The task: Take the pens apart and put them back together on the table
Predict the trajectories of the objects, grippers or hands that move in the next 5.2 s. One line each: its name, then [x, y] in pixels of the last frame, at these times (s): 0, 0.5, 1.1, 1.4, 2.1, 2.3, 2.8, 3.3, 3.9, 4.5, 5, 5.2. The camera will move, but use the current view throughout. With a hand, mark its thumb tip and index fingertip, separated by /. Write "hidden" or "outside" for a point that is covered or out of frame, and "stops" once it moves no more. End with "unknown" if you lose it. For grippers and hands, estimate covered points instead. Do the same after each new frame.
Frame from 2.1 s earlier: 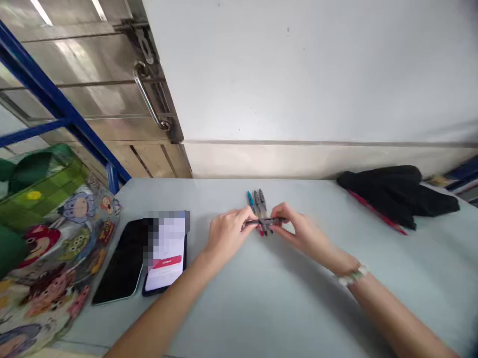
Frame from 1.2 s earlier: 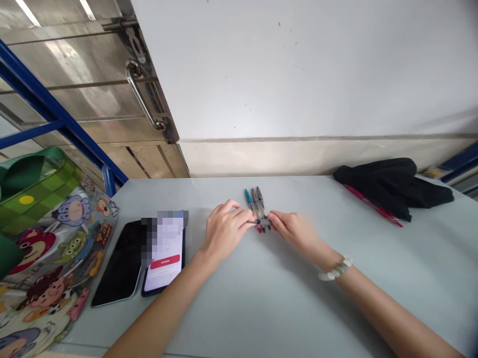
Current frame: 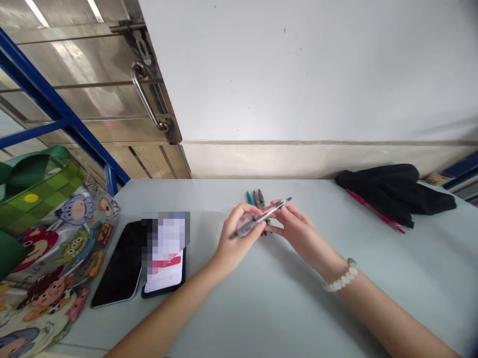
grey retractable pen: [261, 218] [314, 205] [311, 210] [312, 212] [290, 208] [260, 195] [236, 208] [242, 206] stops
grey retractable pen: [262, 201] [262, 201] [262, 201] [262, 201] [262, 201] [262, 201] [262, 201] [262, 201] [272, 210] [273, 213] [271, 221] [270, 220]
left hand: [262, 223]/[261, 217] [276, 260]/[286, 268] [278, 268]/[283, 275] [277, 267]/[284, 274] [281, 270]/[286, 277] [280, 269]/[287, 276] [284, 271]/[291, 277] [279, 269]/[286, 273] [266, 234]/[272, 231] [259, 222]/[267, 216] [264, 223]/[273, 242] [264, 226]/[269, 238]
right hand: [282, 206]/[272, 205] [339, 183]/[327, 200] [343, 183]/[338, 206] [344, 185]/[342, 209] [317, 184]/[299, 203] [283, 194]/[273, 202] [240, 234]/[241, 213] [268, 205]/[268, 204] [275, 210]/[270, 200] [285, 200]/[278, 212] [282, 207]/[278, 215] [279, 211]/[279, 210]

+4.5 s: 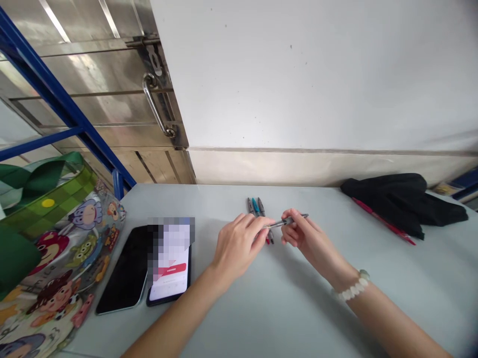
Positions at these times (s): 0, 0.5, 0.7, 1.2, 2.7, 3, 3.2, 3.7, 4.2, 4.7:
grey retractable pen: [281, 223] [280, 231] [277, 230] [269, 224] [266, 229] [266, 230] [266, 229] [269, 232] [264, 225] [268, 227]
left hand: [264, 230]/[272, 225] [270, 232]/[278, 251] [269, 234]/[274, 246] [259, 226]/[260, 225] [259, 232]/[269, 225] [258, 234]/[265, 228] [259, 231]/[268, 228] [264, 234]/[268, 234] stops
right hand: [291, 209]/[284, 221] [288, 216]/[284, 223] [286, 220]/[285, 219] [282, 222]/[278, 216] [278, 227]/[273, 223] [278, 229]/[275, 228] [282, 226]/[277, 229] [288, 222]/[282, 227] [309, 212]/[305, 209] [290, 215]/[287, 217]

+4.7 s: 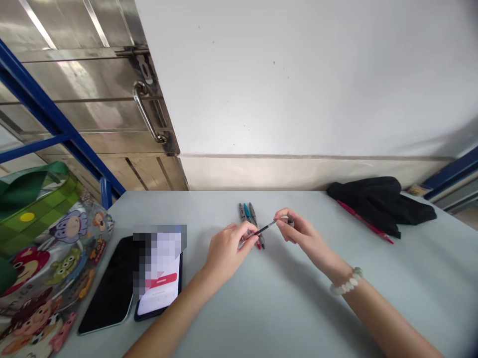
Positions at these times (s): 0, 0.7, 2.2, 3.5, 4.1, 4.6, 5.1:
right hand: [278, 219]/[276, 222] [278, 219]/[274, 220] [269, 235]/[267, 234] [267, 230]/[274, 247] [264, 234]/[270, 249] [261, 237]/[265, 245] [265, 238]/[262, 238]

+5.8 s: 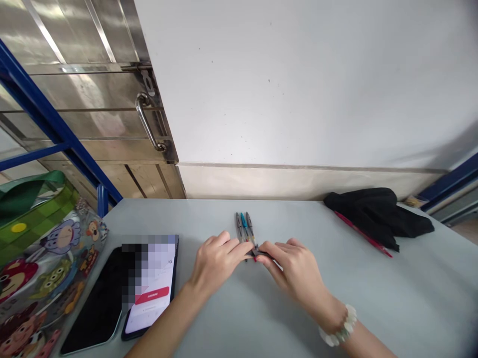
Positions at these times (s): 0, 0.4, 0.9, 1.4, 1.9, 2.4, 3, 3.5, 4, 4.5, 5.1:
grey retractable pen: [252, 253] [245, 240] [228, 235] [276, 260] [306, 252] [299, 254] [260, 238] [239, 248] [233, 240] [235, 234] [235, 234]
grey retractable pen: [252, 233] [252, 233] [252, 233] [252, 233] [252, 233] [252, 233] [252, 233] [252, 233] [252, 233] [252, 233] [236, 232]
left hand: [252, 252]/[248, 246] [243, 242]/[251, 240] [239, 232]/[237, 237] [262, 271]/[288, 270] [259, 273]/[270, 281] [255, 268]/[265, 276] [244, 244]/[250, 240] [234, 238]/[242, 237] [232, 242]/[240, 227] [238, 244]/[242, 240] [240, 235]/[245, 238]
right hand: [257, 254]/[259, 256] [290, 218]/[277, 227] [261, 243]/[259, 243] [287, 222]/[284, 223] [321, 221]/[326, 224] [313, 220]/[315, 225] [290, 220]/[277, 231] [246, 267]/[238, 258] [245, 269]/[234, 249] [260, 247]/[258, 250] [246, 267]/[242, 263]

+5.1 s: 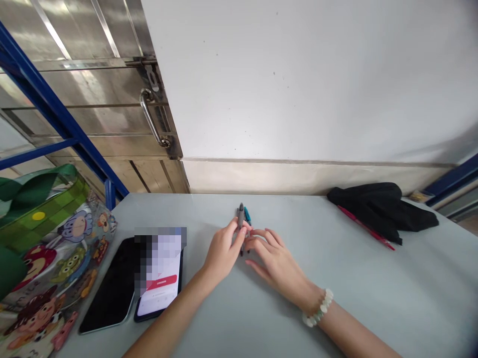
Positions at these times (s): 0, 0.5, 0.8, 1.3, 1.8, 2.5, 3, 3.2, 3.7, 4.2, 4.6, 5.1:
grey retractable pen: [241, 224] [256, 240] [259, 247] [259, 244] [257, 241] [256, 241] [255, 237] [253, 236] [253, 237] [254, 235] [253, 232] [255, 236]
left hand: [245, 227]/[250, 230] [257, 243]/[256, 243] [259, 252]/[265, 257] [252, 245]/[253, 245] [255, 245]/[251, 244] [255, 245]/[251, 245] [252, 239]/[249, 244] [249, 238]/[248, 244] [254, 239]/[255, 245] [249, 236]/[256, 234] [248, 233]/[252, 232] [249, 238]/[252, 236]
right hand: [251, 257]/[247, 254] [268, 228]/[272, 231] [268, 233]/[269, 233] [267, 234]/[270, 251] [265, 239]/[266, 243] [269, 238]/[268, 241] [278, 231]/[273, 232] [292, 226]/[288, 223] [273, 227]/[274, 231] [282, 226]/[278, 222] [283, 228]/[272, 228] [280, 233]/[270, 231]

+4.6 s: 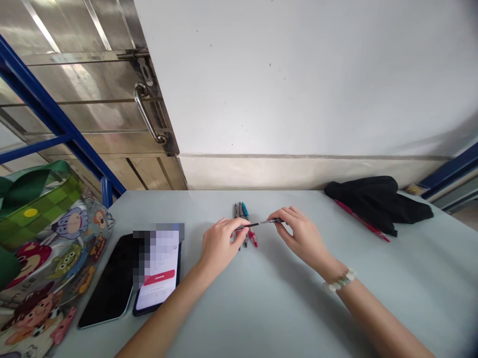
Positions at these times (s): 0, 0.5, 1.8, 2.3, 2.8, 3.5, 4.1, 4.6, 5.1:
grey retractable pen: [249, 226] [251, 230] [254, 238] [254, 238] [253, 237] [252, 236] [255, 237] [255, 228] [247, 230]
left hand: [245, 228]/[250, 227] [246, 232]/[249, 230] [249, 238]/[249, 239] [249, 238]/[247, 238] [246, 238]/[248, 238] [244, 237]/[246, 237] [248, 233]/[248, 242] [250, 230]/[247, 228] [251, 230]/[247, 230]
right hand: [280, 222]/[269, 223] [276, 227]/[267, 225] [261, 233]/[261, 239] [259, 233]/[262, 242] [259, 235]/[260, 240] [261, 238]/[260, 235] [260, 233]/[266, 248] [285, 208]/[267, 228] [270, 218]/[256, 226]

